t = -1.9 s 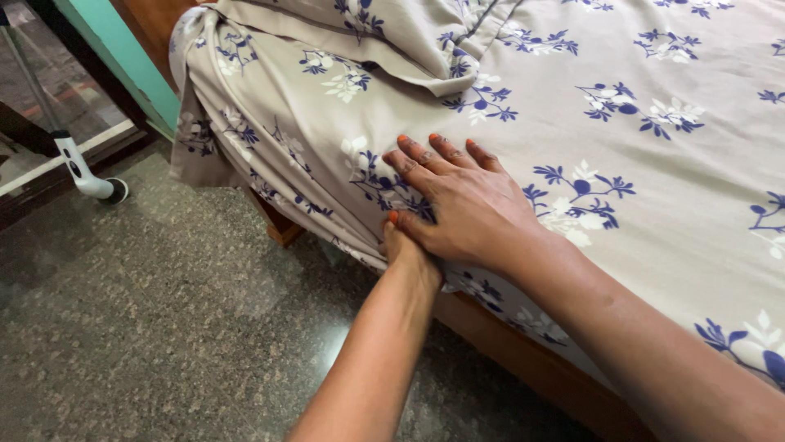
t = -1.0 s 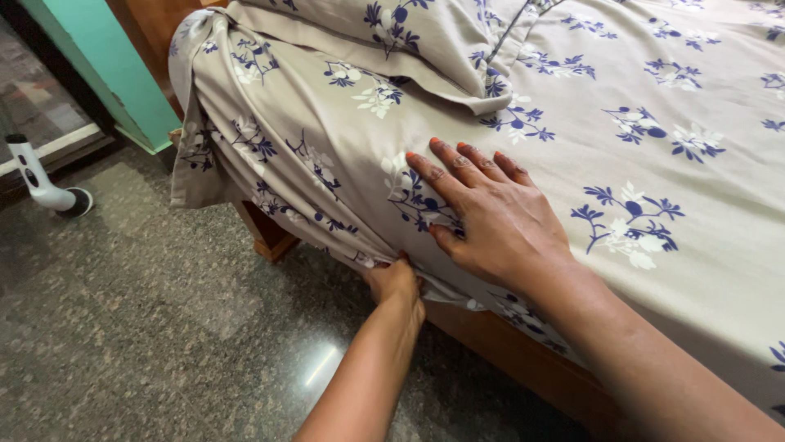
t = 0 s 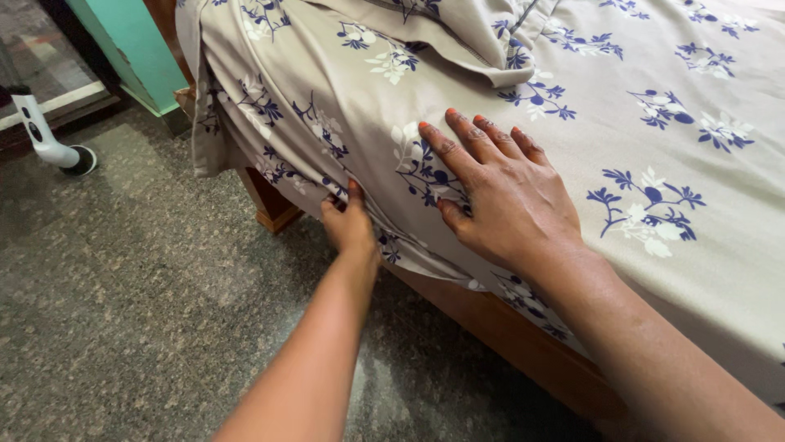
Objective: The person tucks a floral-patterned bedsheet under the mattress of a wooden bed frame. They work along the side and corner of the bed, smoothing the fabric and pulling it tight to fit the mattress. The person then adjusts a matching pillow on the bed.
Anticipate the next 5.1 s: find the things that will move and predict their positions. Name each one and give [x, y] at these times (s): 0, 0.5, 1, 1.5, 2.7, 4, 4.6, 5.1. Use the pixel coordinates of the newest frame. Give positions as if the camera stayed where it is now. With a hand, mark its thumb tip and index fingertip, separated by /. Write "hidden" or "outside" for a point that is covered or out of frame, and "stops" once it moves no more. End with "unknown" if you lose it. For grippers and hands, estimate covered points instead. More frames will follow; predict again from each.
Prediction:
beige floral bedsheet: [564, 166] [561, 166] [564, 166] [568, 169] [568, 167] [557, 176] [548, 173] [550, 171]
left hand: [352, 186]/[345, 192] [333, 201]/[307, 197] [333, 186]/[326, 191] [367, 204]/[336, 205] [345, 182]/[384, 192] [414, 235]/[397, 227] [380, 208]/[395, 211] [376, 181]/[402, 202]
right hand: [442, 206]/[420, 118] [441, 202]/[424, 118] [442, 201]/[420, 116] [442, 203]/[422, 117] [446, 202]/[426, 118] [449, 256]/[445, 179] [427, 317]/[449, 262] [421, 302]/[443, 270]

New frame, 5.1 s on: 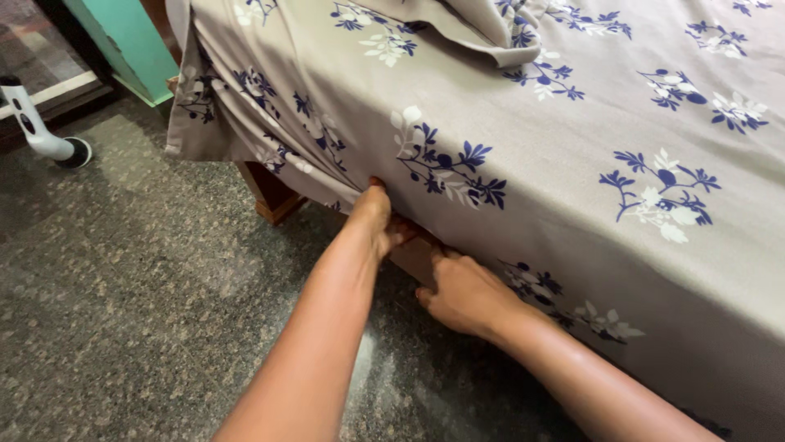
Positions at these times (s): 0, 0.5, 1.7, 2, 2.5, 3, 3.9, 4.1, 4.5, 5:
beige floral bedsheet: [552, 160] [551, 165] [557, 146] [541, 148] [485, 137] [469, 111] [482, 144] [488, 148] [503, 160] [499, 158]
left hand: [374, 173]/[402, 194] [348, 151]/[372, 167] [435, 81]/[418, 56] [428, 83]/[412, 56] [374, 61]/[380, 35] [350, 69]/[360, 39] [237, 6]/outside [236, 14]/[221, 24] [219, 65]/[209, 71] outside/[186, 8]
right hand: [421, 296]/[444, 263] [423, 325]/[454, 258] [420, 170]/[430, 94] [416, 165]/[439, 78] [405, 159]/[430, 64] [389, 152]/[386, 59] [334, 117]/[345, 57] [328, 97]/[343, 59] [313, 93]/[327, 55] [309, 88]/[322, 53]

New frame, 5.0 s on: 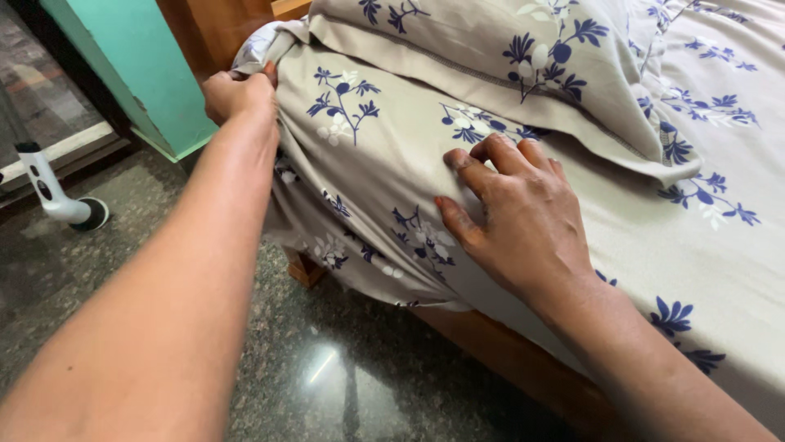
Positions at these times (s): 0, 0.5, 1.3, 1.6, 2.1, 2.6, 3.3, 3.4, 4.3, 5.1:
left hand: [270, 68]/[249, 79] [250, 72]/[246, 83] [239, 99]/[218, 94] [240, 82]/[223, 84] [237, 72]/[247, 94] [257, 68]/[251, 75] [288, 52]/[266, 68] [284, 45]/[264, 65] [262, 118]/[250, 125] [260, 141]/[253, 140]
right hand: [441, 201]/[454, 157] [427, 191]/[443, 145] [422, 189]/[434, 140] [426, 189]/[436, 139] [427, 191]/[436, 144] [426, 190]/[435, 143] [426, 193]/[435, 145] [427, 192]/[434, 144] [426, 191]/[434, 143] [422, 193]/[424, 140]

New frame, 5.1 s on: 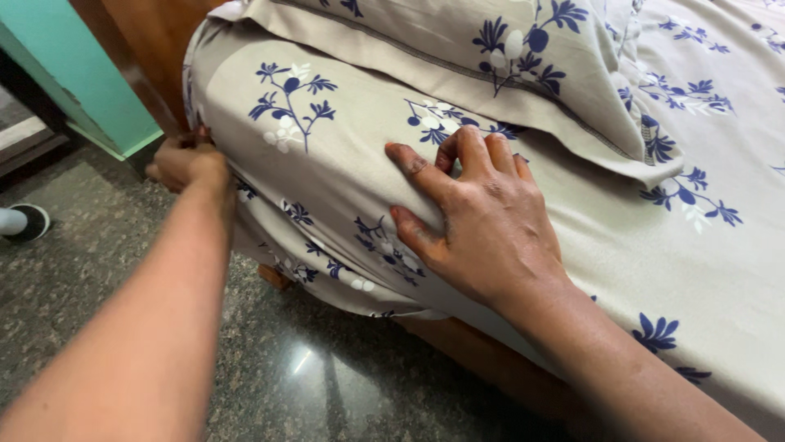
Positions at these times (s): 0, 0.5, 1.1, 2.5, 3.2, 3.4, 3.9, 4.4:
beige floral bedsheet: [583, 239] [581, 236] [583, 234] [589, 237] [587, 228] stops
left hand: [205, 142]/[197, 140] [166, 96]/[193, 102] [184, 86]/[204, 93] [249, 33]/outside [196, 104]/[214, 117] [178, 117]/[212, 133] [224, 149]/[230, 151] [220, 134]/[205, 149]
right hand: [394, 211]/[394, 147] [392, 210]/[390, 143] [396, 209]/[391, 141] [399, 212]/[393, 140] [399, 209]/[391, 136] [398, 207]/[387, 135] [391, 208]/[380, 136] [392, 211]/[380, 138]

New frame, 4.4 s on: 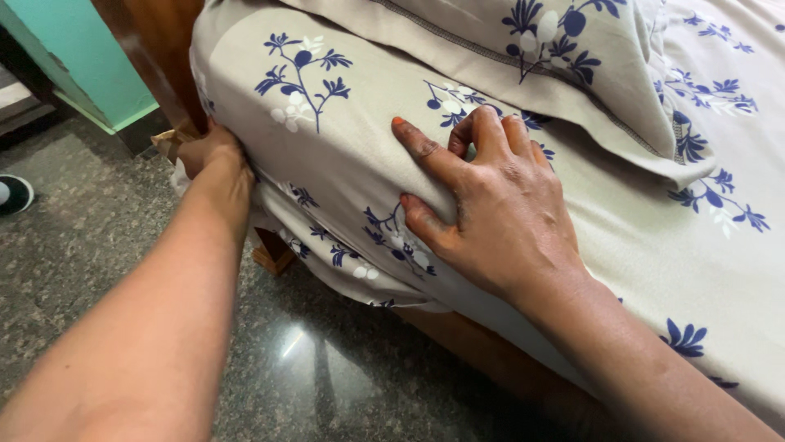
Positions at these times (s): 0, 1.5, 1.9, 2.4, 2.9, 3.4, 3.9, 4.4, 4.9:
beige floral bedsheet: [601, 233] [601, 229] [604, 233] [602, 233] [601, 232] [605, 233] [611, 225] [597, 218] [584, 208]
left hand: [220, 114]/[203, 129] [211, 124]/[246, 123] [266, 195]/[234, 181] [212, 163]/[251, 153] [213, 151]/[225, 145] [216, 140]/[214, 133] [212, 138]/[207, 132] [226, 125]/[233, 129] [210, 124]/[207, 119]
right hand: [409, 206]/[401, 125] [407, 201]/[399, 122] [410, 203]/[402, 123] [407, 203]/[400, 123] [409, 202]/[399, 121] [408, 205]/[400, 125] [412, 203]/[404, 122] [350, 160]/[370, 101] [347, 92]/[333, 95]

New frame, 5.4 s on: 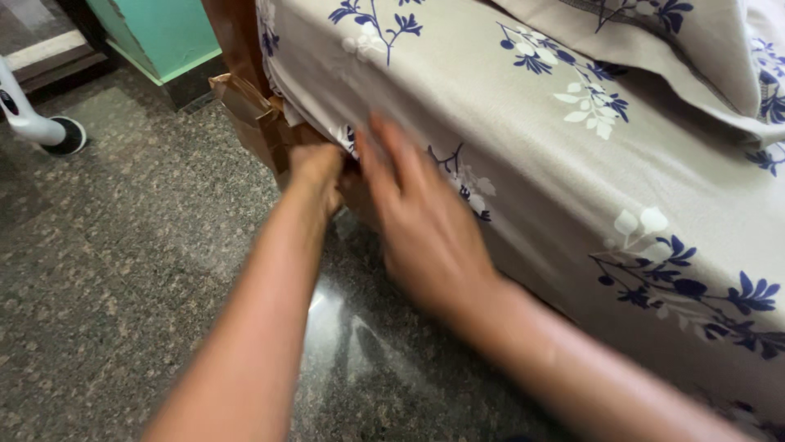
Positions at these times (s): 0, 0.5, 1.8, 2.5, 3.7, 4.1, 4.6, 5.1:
beige floral bedsheet: [601, 184] [605, 191] [610, 187] [606, 186] [539, 169] [541, 190] stops
beige floral pillow: [656, 27] [656, 27] [656, 27] [656, 27] [656, 27] [656, 27] outside outside
left hand: [335, 151]/[337, 146] [351, 161]/[345, 161] [379, 151]/[410, 158] [383, 145]/[385, 164] outside outside outside outside
right hand: [405, 206]/[377, 140] [418, 295]/[446, 236] [418, 302]/[453, 240] [462, 272]/[466, 258] [535, 94]/[543, 58] [510, 108]/[506, 66] [525, 99]/[525, 64] [617, 76]/[638, 33]

